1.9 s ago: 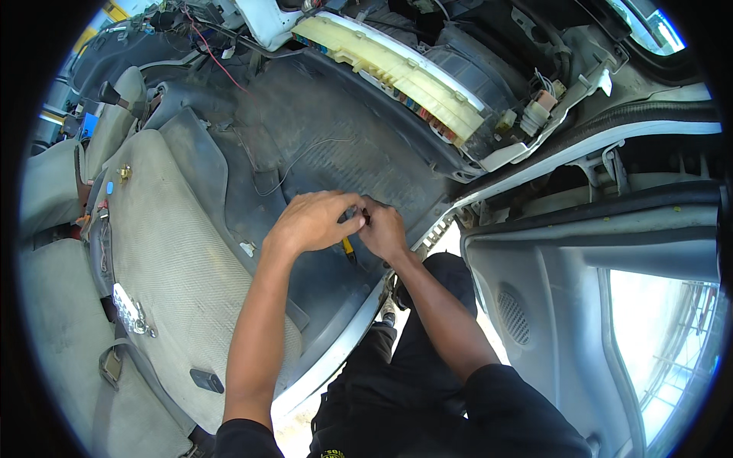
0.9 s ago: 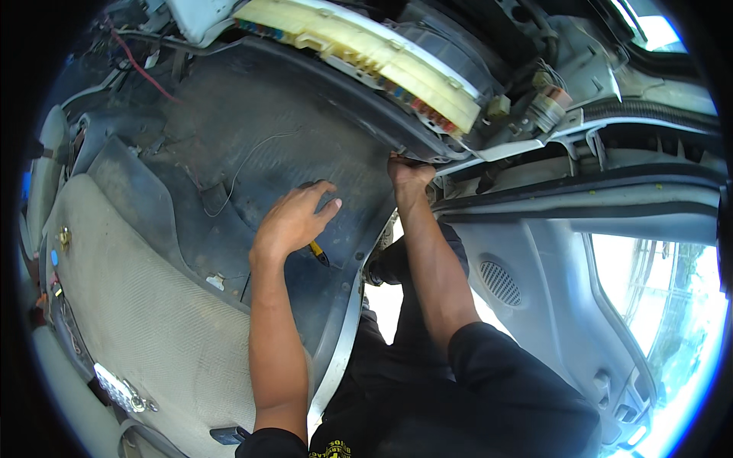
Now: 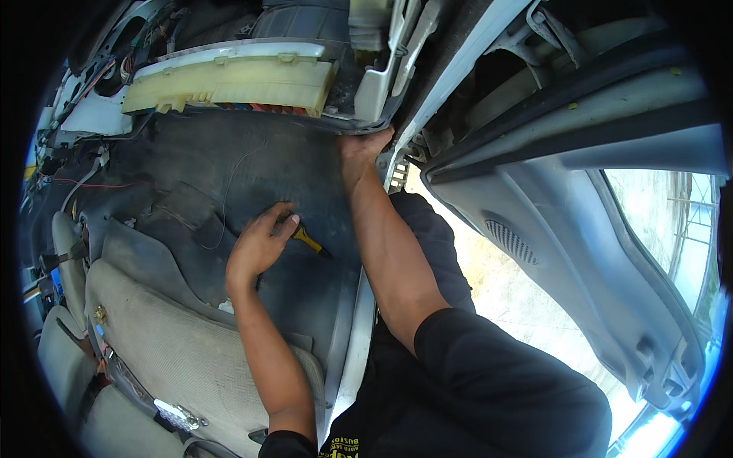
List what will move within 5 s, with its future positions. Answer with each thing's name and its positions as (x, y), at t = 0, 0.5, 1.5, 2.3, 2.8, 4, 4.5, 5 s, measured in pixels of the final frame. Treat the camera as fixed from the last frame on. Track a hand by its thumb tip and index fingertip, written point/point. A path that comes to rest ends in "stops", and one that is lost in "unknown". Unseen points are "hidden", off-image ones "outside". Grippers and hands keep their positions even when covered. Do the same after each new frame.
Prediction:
left hand: (296, 216)/(291, 204) (301, 215)/(296, 204) (300, 218)/(296, 208) (299, 216)/(291, 205) (307, 217)/(298, 206) (317, 225)/(308, 213) (316, 222)/(310, 212) (277, 183)/(274, 169)
right hand: (388, 114)/(372, 90) (399, 107)/(384, 93) (397, 110)/(379, 98) (385, 111)/(375, 90) (388, 106)/(381, 88) (387, 100)/(374, 85) (375, 116)/(364, 106) (315, 251)/(327, 237)

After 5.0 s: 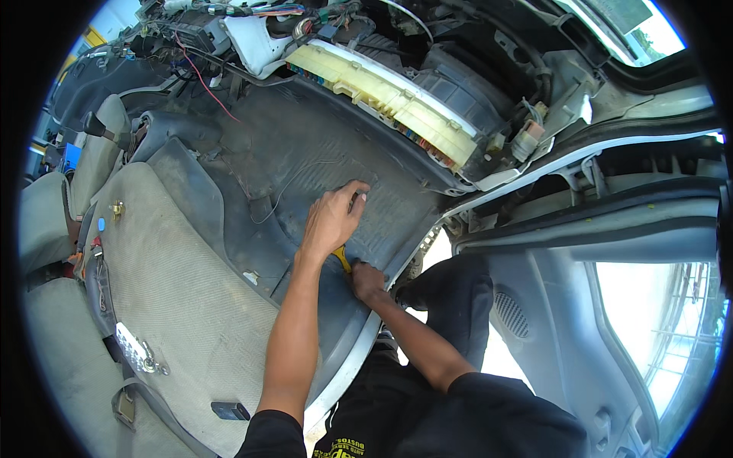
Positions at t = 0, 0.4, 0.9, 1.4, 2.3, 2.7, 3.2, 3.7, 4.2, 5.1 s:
yellow-handled paintbrush: (340, 253) (392, 251) (440, 294) (431, 315) (422, 310) (426, 308) (417, 222) (510, 269) (504, 272) (532, 250)
left hand: (362, 197)/(362, 185) (379, 241)/(389, 226) (417, 272)/(428, 250) (441, 163)/(473, 119) (352, 168)/(352, 124) (328, 263)/(326, 245) (329, 260)/(325, 242) (324, 261)/(319, 244) (317, 262)/(311, 245) (410, 283)/(411, 256)
right hand: (340, 270)/(353, 263) (395, 252)/(406, 247) (414, 286)/(435, 255) (409, 284)/(423, 281) (405, 289)/(406, 282) (420, 286)/(418, 274) (405, 213)/(402, 199) (484, 241)/(480, 227) (483, 230)/(474, 220) (497, 228)/(481, 215)

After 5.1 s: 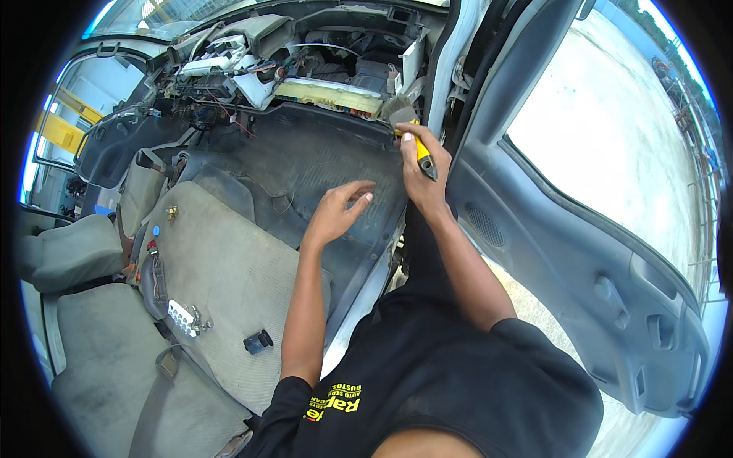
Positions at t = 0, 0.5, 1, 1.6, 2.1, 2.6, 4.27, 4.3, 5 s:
yellow-handled paintbrush: (411, 131) (418, 134) (432, 111) (431, 118) (444, 122) (441, 118) hidden hidden hidden
left hand: (372, 196)/(372, 183) (375, 195)/(374, 184) (383, 369)/(414, 354) (450, 405)/(452, 375) (480, 372)/(496, 339) (413, 221)/(411, 200) (338, 226)/(339, 220) stops
right hand: (406, 138)/(397, 137) (425, 134)/(417, 126) (424, 114)/(433, 102) (423, 118)/(429, 108) (431, 119)/(436, 116) (430, 106)/(432, 107) (412, 62)/(424, 65) (412, 65)/(423, 67) (421, 65)/(426, 72)

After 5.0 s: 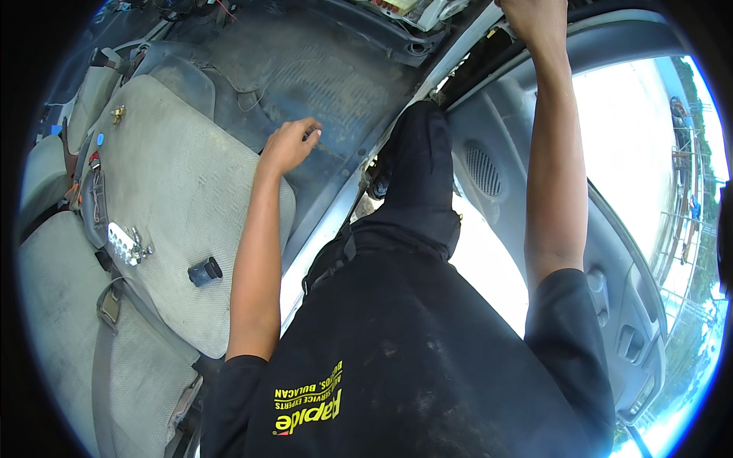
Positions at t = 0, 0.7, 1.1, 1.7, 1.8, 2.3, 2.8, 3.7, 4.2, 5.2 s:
yellow-handled paintbrush: hidden (512, 23) (461, 42) (454, 61) (447, 49) (462, 42) (447, 51) (470, 38) (465, 26) outside
left hand: (317, 132)/(316, 126) (315, 136)/(314, 132) (314, 137)/(313, 132) (313, 144)/(310, 140) (313, 146)/(311, 142) stops
right hand: outside (488, 2)/(485, 6) (451, 36)/(459, 28) (452, 58)/(464, 48) (449, 50)/(454, 40) (457, 41)/(467, 35) (446, 47)/(448, 43) (463, 35)/(474, 25) (457, 23)/(471, 9) outside

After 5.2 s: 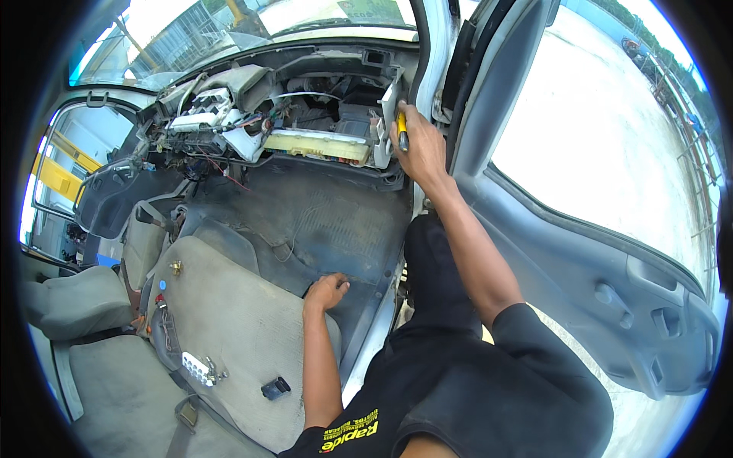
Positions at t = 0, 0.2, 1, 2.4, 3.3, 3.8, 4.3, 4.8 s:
yellow-handled paintbrush: (401, 119) (399, 119) (401, 113) (390, 74) (378, 74) (396, 54) (408, 42) hidden
right hand: (394, 124)/(403, 104) (394, 122)/(398, 102) (398, 115)/(398, 108) (372, 51)/(378, 47) (336, 75)/(331, 74) (373, 14)/(369, 11) (374, 19)/(377, 13) (346, 14)/(355, 9)

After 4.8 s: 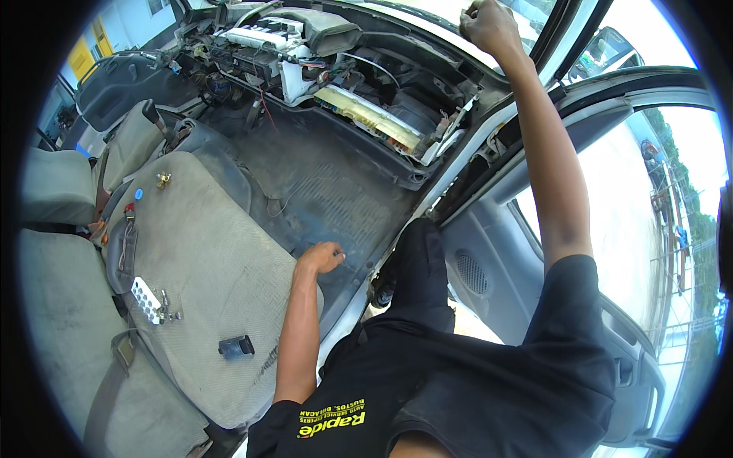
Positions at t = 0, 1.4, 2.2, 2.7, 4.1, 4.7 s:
yellow-handled paintbrush: hidden (435, 92) (408, 82) (399, 71) (386, 64) (393, 29)
left hand: (341, 256)/(339, 252) (440, 95)/(442, 90) (419, 78)/(414, 76) (402, 68)/(403, 68) (379, 58)/(381, 58) (401, 20)/(394, 24)
right hand: (462, 22)/(470, 22) (517, 241)/(522, 238) stops

